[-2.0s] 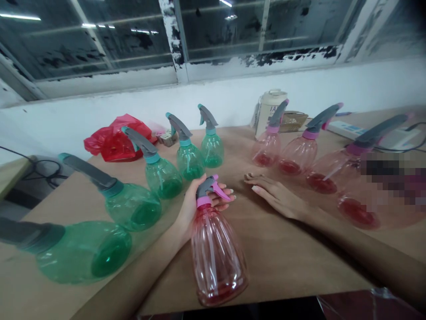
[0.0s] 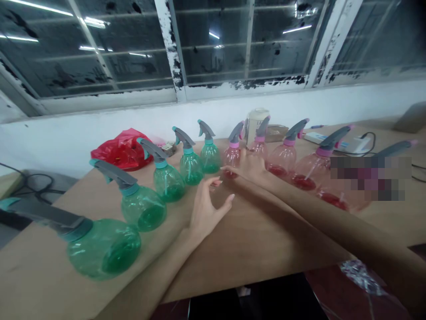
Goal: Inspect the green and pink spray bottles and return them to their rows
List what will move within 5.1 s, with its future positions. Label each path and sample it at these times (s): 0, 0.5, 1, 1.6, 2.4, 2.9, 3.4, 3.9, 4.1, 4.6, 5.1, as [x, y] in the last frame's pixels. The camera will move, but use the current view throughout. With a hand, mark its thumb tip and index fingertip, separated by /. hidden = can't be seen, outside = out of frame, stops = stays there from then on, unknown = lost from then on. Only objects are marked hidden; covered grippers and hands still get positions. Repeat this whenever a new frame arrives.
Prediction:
pink spray bottle: [258, 148] [258, 148] [258, 148] [257, 151] [251, 185] [233, 203] [225, 220] [223, 221] [224, 223] [224, 223] [222, 219]
left hand: [229, 196]/[221, 181] [232, 200]/[224, 184] [235, 204]/[228, 187] [239, 208]/[232, 190] [228, 195]/[223, 184] [216, 182]/[217, 174] [215, 181]/[219, 179] [213, 182]/[220, 181] [216, 182]/[223, 184] stops

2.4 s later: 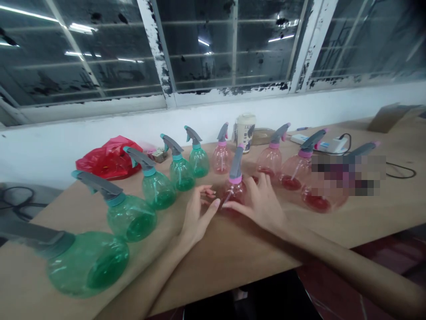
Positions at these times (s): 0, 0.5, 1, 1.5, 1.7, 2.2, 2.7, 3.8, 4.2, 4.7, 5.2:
pink spray bottle: [234, 190] [215, 210] [211, 226] [209, 228] [211, 231] [210, 231] [208, 228] [213, 232] [212, 231] [213, 235] [214, 239]
left hand: [216, 200]/[212, 189] [203, 189]/[206, 181] [204, 188]/[209, 185] [203, 188]/[209, 187] [205, 188]/[213, 189] [207, 189]/[214, 191] [206, 187]/[214, 190] [203, 184]/[210, 190] [201, 185]/[213, 190] [204, 183]/[214, 195] [202, 183]/[219, 195]
right hand: [227, 204]/[240, 183] [208, 245]/[216, 198] [208, 212]/[208, 205] [230, 202]/[227, 186] [230, 201]/[227, 185] [233, 201]/[228, 184] stops

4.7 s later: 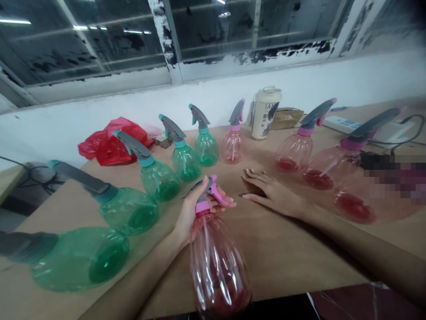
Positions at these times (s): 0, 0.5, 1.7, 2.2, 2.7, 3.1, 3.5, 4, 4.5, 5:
pink spray bottle: [216, 256] [217, 253] [218, 253] [211, 228] [250, 180] [261, 152] [260, 149] [260, 144] stops
pink spray bottle: [296, 148] [296, 148] [296, 148] [296, 148] [296, 148] [296, 148] [296, 148] [296, 148] [295, 148] [289, 160]
left hand: [209, 178]/[221, 193] [207, 177]/[227, 192] [212, 183]/[215, 193] [186, 178]/[202, 180] [233, 218]/[219, 178] [236, 222]/[230, 192] [238, 224]/[234, 196] [241, 229]/[238, 200] [239, 226]/[238, 199] [240, 225]/[237, 198]
right hand: [246, 199]/[243, 178] [246, 198]/[242, 177] [248, 198]/[244, 179] [221, 284]/[215, 201] [242, 206]/[255, 170] [249, 165]/[268, 148] unknown

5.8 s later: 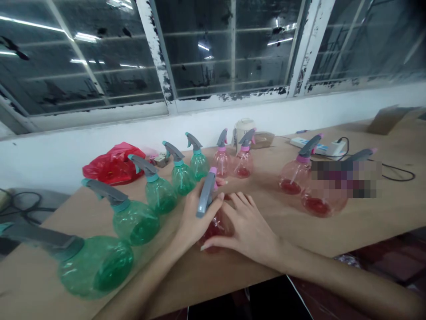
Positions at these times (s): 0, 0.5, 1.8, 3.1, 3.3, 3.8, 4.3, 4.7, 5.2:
pink spray bottle: [213, 222] [208, 225] [216, 237] [218, 240] [220, 241] [218, 241] [217, 242] [216, 249] [217, 244]
left hand: [223, 194]/[223, 182] [199, 189]/[203, 185] [209, 195]/[218, 195] [211, 195]/[219, 196] [212, 196]/[214, 200] [209, 192]/[222, 197] [210, 193]/[218, 198] [217, 194]/[230, 207] [214, 193]/[228, 202]
right hand: [205, 244]/[213, 206] [227, 193]/[227, 193] [259, 192]/[260, 179] [276, 229]/[265, 203] [269, 233]/[258, 205] [267, 233]/[256, 206] [268, 222]/[262, 201] [267, 227]/[263, 200] [268, 232]/[261, 201]

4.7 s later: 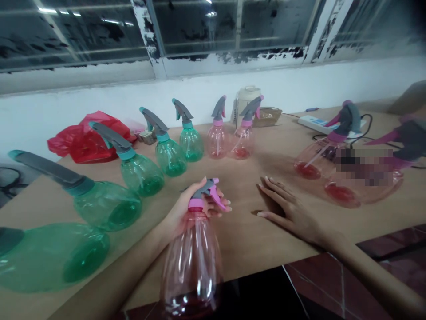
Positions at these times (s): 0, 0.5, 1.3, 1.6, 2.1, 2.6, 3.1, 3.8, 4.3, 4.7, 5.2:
pink spray bottle: [192, 256] [198, 249] [202, 244] [199, 248] [199, 244] [197, 245] [200, 243] [251, 190] [272, 163] [273, 143] [272, 139]
left hand: [207, 178]/[221, 193] [203, 176]/[219, 187] [200, 176]/[217, 183] [203, 178]/[212, 186] [201, 174]/[217, 184] [203, 178]/[215, 185] [203, 174]/[218, 184] [263, 149]/[260, 142] [255, 187]/[245, 158] [228, 184]/[225, 175] [227, 183]/[227, 180]
right hand: [262, 214]/[260, 185] [262, 220]/[258, 186] [263, 219]/[259, 188] [262, 219]/[258, 188] [262, 219]/[258, 187] [262, 223]/[257, 189] [262, 223]/[256, 188] [243, 224]/[250, 175] [262, 181]/[273, 157] [263, 160]/[279, 140] [261, 153]/[286, 130]

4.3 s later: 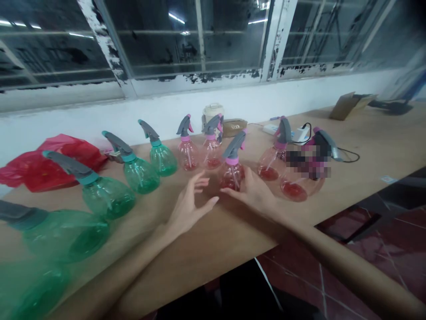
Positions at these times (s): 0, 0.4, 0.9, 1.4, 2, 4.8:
pink spray bottle: [232, 174] [236, 155] stops
pink spray bottle: [273, 161] [273, 161] [273, 161] [273, 161] [272, 161] [195, 222]
left hand: [216, 198]/[206, 173] [194, 198]/[191, 191] [192, 198]/[194, 194] [195, 201]/[198, 196] [198, 203]/[201, 199] [201, 193]/[210, 185]
right hand: [224, 191]/[234, 168] [229, 170]/[242, 151] [226, 165]/[246, 142] [263, 168]/[278, 154] [259, 152]/[270, 142] [275, 222]/[279, 212]

